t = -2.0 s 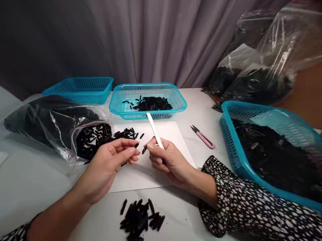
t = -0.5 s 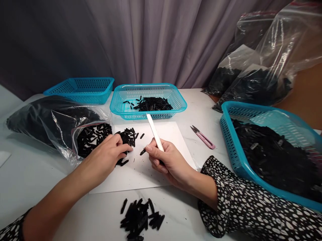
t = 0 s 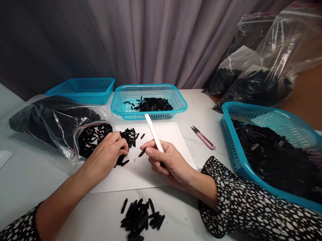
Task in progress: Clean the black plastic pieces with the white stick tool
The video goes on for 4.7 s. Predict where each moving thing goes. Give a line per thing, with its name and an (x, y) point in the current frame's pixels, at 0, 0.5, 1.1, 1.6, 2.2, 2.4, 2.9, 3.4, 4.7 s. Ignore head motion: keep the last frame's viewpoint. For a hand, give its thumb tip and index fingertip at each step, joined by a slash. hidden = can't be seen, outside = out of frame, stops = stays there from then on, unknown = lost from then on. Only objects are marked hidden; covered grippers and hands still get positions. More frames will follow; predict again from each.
small black plastic piece: hidden hidden (139, 149) (142, 153) (140, 153) (140, 154) (145, 153) hidden hidden
small black plastic piece: hidden hidden hidden hidden hidden (127, 162) (129, 160) (141, 156) (146, 152)
left hand: (125, 147)/(126, 154) (132, 145)/(135, 145) (142, 147)/(133, 145) (144, 151)/(134, 151) (130, 155)/(131, 158) (122, 159)/(124, 165) (128, 156)/(126, 162) (142, 154)/(136, 158) (146, 167)/(141, 166)
right hand: (144, 148)/(142, 150) (145, 147)/(143, 150) (144, 144)/(149, 150) (143, 147)/(148, 155) (143, 150)/(141, 152) (143, 151)/(141, 152) (146, 146)/(146, 151) (140, 150)/(143, 156) (148, 142)/(149, 151)

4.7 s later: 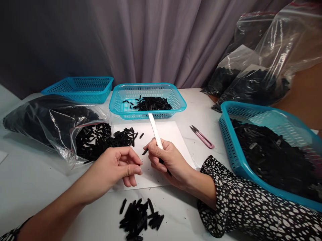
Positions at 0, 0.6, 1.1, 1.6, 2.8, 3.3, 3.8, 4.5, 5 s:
white stick tool: (156, 134) (157, 133) (157, 133) (157, 134) (139, 71) (172, 93) (231, 236) (214, 228) (209, 232)
small black plastic piece: hidden (139, 155) (136, 155) (134, 154) (128, 149) (124, 155) (135, 162) (138, 160) (138, 169)
left hand: (145, 168)/(140, 166) (143, 157)/(141, 152) (143, 159)/(139, 151) (138, 155)/(137, 152) (134, 147)/(131, 149) (128, 153)/(131, 148) (137, 162)/(142, 157) (142, 159)/(143, 158) (142, 160)/(141, 165)
right hand: (146, 142)/(148, 151) (146, 142)/(141, 148) (146, 142)/(142, 148) (146, 144)/(142, 149) (143, 80)/(143, 90) (151, 92)/(135, 112) (158, 178)/(155, 184) (155, 178)/(150, 184) (151, 182)/(148, 189)

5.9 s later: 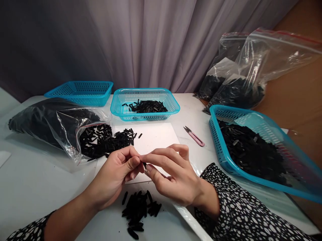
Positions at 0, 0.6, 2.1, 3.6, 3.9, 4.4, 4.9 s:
white stick tool: (185, 214) (214, 190) (195, 173) (141, 156) (150, 159) (163, 173) (172, 176)
small black plastic piece: (144, 165) (140, 157) hidden hidden hidden hidden hidden
handful of black plastic pieces: hidden hidden (123, 137) (116, 142) (117, 150) (124, 159) (123, 159)
left hand: (145, 154)/(138, 166) (144, 153)/(140, 157) (127, 144)/(125, 145) (125, 132)/(119, 136) (126, 139)/(123, 137) (142, 147)/(138, 155) (144, 156)/(133, 158)
right hand: (149, 165)/(150, 180) (159, 152)/(153, 153) (163, 139)/(154, 154) (121, 138)/(123, 134) (128, 139)/(130, 139) (139, 148)/(141, 149) (141, 149)/(142, 152)

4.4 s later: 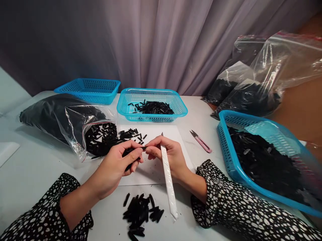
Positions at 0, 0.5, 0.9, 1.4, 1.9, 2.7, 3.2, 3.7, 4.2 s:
white stick tool: (169, 177) (178, 181) (176, 181) (174, 180) (172, 182) (188, 192) (187, 193) (188, 192) (186, 195)
handful of black plastic pieces: (129, 159) (128, 159) (128, 158) (127, 154) stops
left hand: (148, 148)/(143, 156) (150, 157)/(138, 158) (148, 154)/(141, 154) (145, 153)/(136, 155) (144, 150)/(141, 154) (143, 150)/(137, 159) (140, 153)/(135, 162) (143, 153)/(134, 163) (143, 151)/(135, 162)
right hand: (144, 149)/(146, 150) (147, 150)/(147, 154) (146, 148)/(150, 155) (146, 149)/(146, 150) (146, 151)/(145, 152) (148, 167)/(146, 172) stops

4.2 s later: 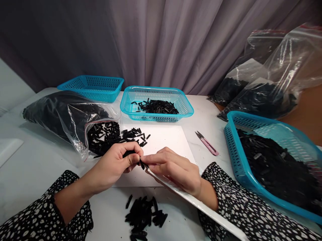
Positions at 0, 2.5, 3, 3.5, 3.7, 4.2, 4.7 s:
white stick tool: (195, 202) hidden hidden outside (174, 202) (168, 174) (179, 172)
handful of black plastic pieces: (128, 154) (116, 145) (113, 145) (122, 159) (127, 164) (131, 144) (134, 151)
left hand: (148, 153)/(139, 163) (141, 146)/(132, 142) (137, 147)/(129, 141) (144, 150)/(136, 152) (147, 153)/(139, 159) (153, 138)/(138, 147) (142, 140)/(144, 139)

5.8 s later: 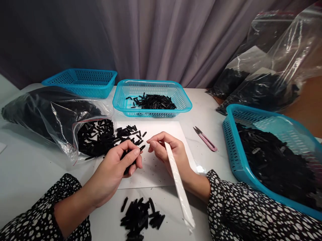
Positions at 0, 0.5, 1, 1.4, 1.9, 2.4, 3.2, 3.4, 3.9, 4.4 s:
white stick tool: (179, 183) (156, 190) (153, 187) (150, 187) (161, 180) (186, 171) (204, 149) (184, 174) (189, 163) (189, 165)
left hand: (144, 149)/(137, 159) (141, 151)/(137, 159) (138, 151)/(135, 160) (137, 154)/(137, 163) (144, 153)/(139, 162) (133, 141)/(139, 147) (140, 143)/(136, 147) (144, 143)/(138, 150) (132, 142)/(138, 146) (135, 138)/(135, 148)
right hand: (148, 142)/(148, 145) (142, 152)/(140, 154) (144, 151)/(143, 156) (146, 154)/(143, 159) (149, 150)/(153, 155) (149, 139)/(144, 142) (154, 135)/(154, 145) (142, 145)/(142, 152) (147, 141)/(150, 151) (146, 142)/(146, 148)

